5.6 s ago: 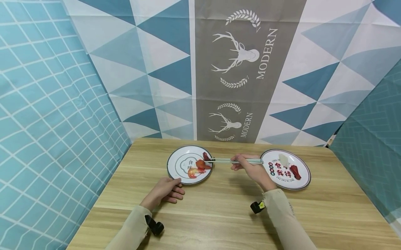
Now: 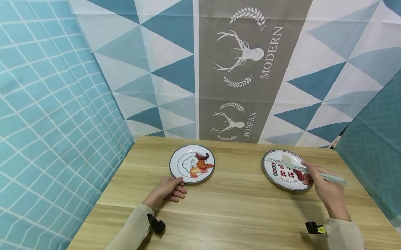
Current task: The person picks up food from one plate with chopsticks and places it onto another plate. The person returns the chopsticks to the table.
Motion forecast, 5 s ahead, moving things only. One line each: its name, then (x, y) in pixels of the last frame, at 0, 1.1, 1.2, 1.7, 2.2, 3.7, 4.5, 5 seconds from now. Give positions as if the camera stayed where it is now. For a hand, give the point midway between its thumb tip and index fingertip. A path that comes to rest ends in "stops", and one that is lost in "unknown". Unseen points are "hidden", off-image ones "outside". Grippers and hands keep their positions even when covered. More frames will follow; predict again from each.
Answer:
pale green chopsticks: (305, 170) (326, 176) (328, 177) (329, 183) (329, 184) (334, 186) (331, 184) (325, 183)
red meat slice: (299, 174) (299, 174) (299, 174) (299, 174) (299, 174) (301, 168) (292, 164) (287, 164)
right hand: (305, 165) (325, 171) (326, 172) (328, 179) (328, 180) (338, 182) (332, 177) (327, 177)

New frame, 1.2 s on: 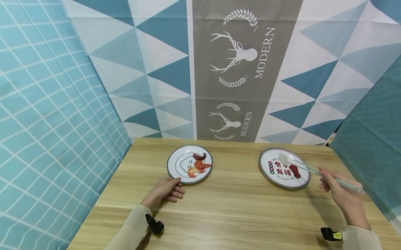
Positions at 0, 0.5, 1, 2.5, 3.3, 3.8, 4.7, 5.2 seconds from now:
pale green chopsticks: (322, 174) (324, 180) (323, 181) (329, 183) (326, 181) (320, 179) (312, 180) (310, 179)
red meat slice: (294, 170) (294, 170) (294, 170) (296, 166) (287, 162) (282, 162) (274, 165) (272, 165)
right hand: (320, 169) (322, 176) (322, 176) (332, 179) (327, 174) (322, 174) (312, 174) (311, 173)

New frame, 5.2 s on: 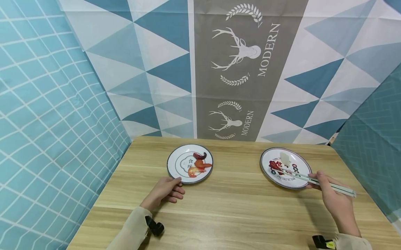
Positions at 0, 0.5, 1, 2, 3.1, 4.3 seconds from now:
pale green chopsticks: (313, 181) (309, 179) (298, 178) (290, 169) (280, 166) (274, 167)
red meat slice: (275, 166) (271, 165) (261, 168) (252, 163) (243, 160) (238, 162)
right hand: (314, 175) (308, 173) (300, 172) (289, 164) (279, 161) (272, 163)

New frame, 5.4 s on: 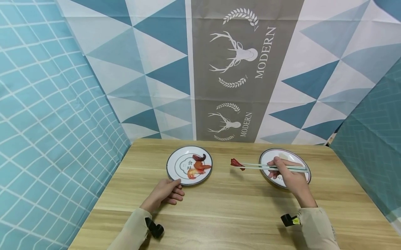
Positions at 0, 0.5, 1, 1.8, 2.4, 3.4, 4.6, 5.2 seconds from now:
pale green chopsticks: (271, 167) (269, 168) (269, 168) (265, 167) (261, 166) (251, 165) (242, 165) (237, 166)
red meat slice: (236, 164) (234, 165) (234, 164) (231, 165) (226, 165) (218, 165) (209, 167) (206, 168)
right hand: (270, 163) (267, 164) (268, 163) (264, 162) (259, 161) (250, 159) (239, 161) (235, 162)

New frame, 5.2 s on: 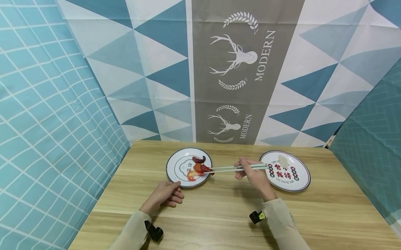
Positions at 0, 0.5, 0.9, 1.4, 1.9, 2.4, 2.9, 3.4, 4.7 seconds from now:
pale green chopsticks: (237, 168) (234, 169) (232, 168) (229, 167) (226, 167) (223, 168) (221, 168) (218, 167) (208, 167)
red meat slice: (206, 169) (204, 168) (202, 168) (199, 168) (199, 167) (197, 168) (197, 168) (193, 166) (187, 165)
right hand: (235, 164) (233, 164) (231, 163) (227, 163) (223, 163) (221, 164) (220, 162) (216, 162) (206, 164)

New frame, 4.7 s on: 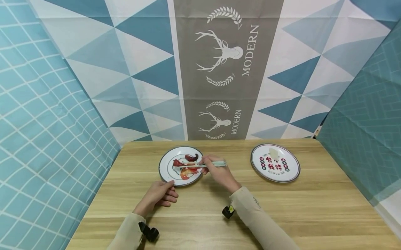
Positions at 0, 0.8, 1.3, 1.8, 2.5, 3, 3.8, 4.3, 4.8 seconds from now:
pale green chopsticks: (200, 165) (198, 165) (198, 167) (198, 166) (199, 166) (206, 166) (236, 166) (268, 167) (287, 167)
right hand: (197, 162) (196, 163) (195, 165) (195, 165) (196, 166) (203, 166) (232, 166) (264, 165) (285, 166)

